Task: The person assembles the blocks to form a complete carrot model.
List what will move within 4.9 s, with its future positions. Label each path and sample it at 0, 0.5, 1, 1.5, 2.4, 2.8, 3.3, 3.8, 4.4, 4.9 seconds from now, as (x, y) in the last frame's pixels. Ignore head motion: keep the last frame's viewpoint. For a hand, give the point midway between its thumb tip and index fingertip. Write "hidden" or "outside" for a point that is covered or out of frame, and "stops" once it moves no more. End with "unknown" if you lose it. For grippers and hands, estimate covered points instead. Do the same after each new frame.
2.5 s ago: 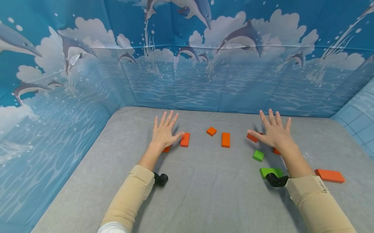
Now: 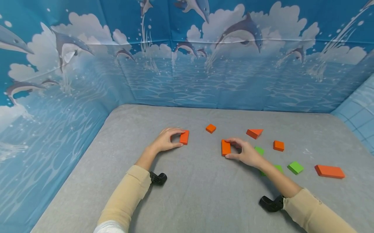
red-orange rectangular block: (185, 137) (186, 137) (212, 144) (218, 149) stops
orange rectangular block: (166, 144) (166, 144) (166, 144) (166, 144) (166, 144) (166, 144) (166, 142) (175, 137) (206, 144) (209, 148)
left hand: (190, 138) (193, 138) (218, 144) (223, 149) (202, 136) (177, 137) (172, 143) (181, 138) (212, 144) (216, 147)

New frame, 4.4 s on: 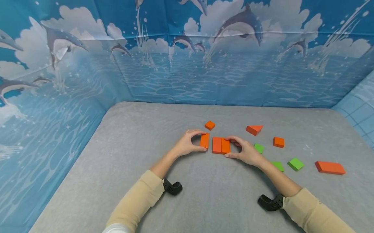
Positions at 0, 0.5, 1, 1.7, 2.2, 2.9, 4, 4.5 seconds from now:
small orange square block: (210, 125) (210, 125) (210, 125) (210, 125) (210, 125) (210, 124) (212, 157) (212, 156)
left hand: (211, 141) (215, 144) (216, 145) (214, 129) (216, 124) (215, 124) (218, 157) (217, 156)

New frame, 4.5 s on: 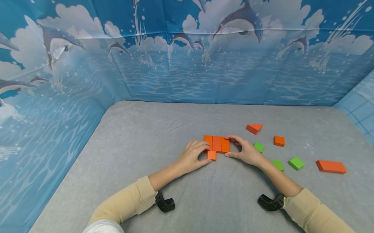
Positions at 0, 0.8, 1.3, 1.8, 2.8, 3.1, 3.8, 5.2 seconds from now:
small orange square block: (279, 140) (279, 140) (279, 140) (279, 140) (279, 140) (275, 137) (227, 153) (220, 156)
left hand: (217, 155) (216, 148) (212, 143) (212, 144) unknown

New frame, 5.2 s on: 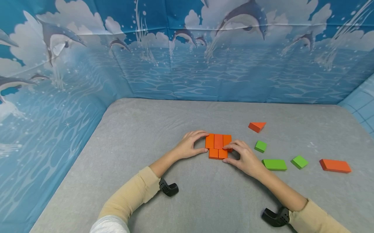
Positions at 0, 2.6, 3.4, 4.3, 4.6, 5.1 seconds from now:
long red-orange block: (335, 166) (301, 147) (224, 162) (218, 163) stops
right hand: (230, 155) (314, 150) (236, 163) (230, 165) stops

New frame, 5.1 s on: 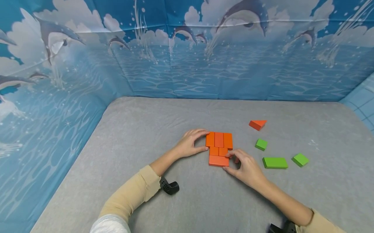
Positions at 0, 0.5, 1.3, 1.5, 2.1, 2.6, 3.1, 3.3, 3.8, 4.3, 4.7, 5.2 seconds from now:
orange triangular block: (258, 124) (258, 124) (257, 125) (257, 124) (232, 138) (219, 165) stops
right hand: (232, 162) (262, 124) (265, 124) (264, 124) (241, 140) (226, 166) (224, 169) (224, 169) (224, 169) (255, 151) (282, 158) (283, 164)

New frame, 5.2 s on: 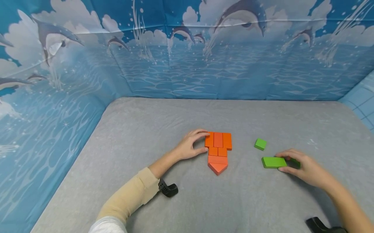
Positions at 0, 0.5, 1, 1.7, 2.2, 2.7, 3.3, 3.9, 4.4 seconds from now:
long green block: (274, 162) (273, 163) (236, 131) (219, 127) stops
small green square block: (261, 144) (261, 144) (261, 144) (261, 144) (261, 144) (261, 144) (261, 144) (259, 144) (253, 135)
right hand: (282, 164) (280, 162) (245, 133) (228, 127) (227, 127) (227, 127) (256, 128) (267, 144) (260, 136)

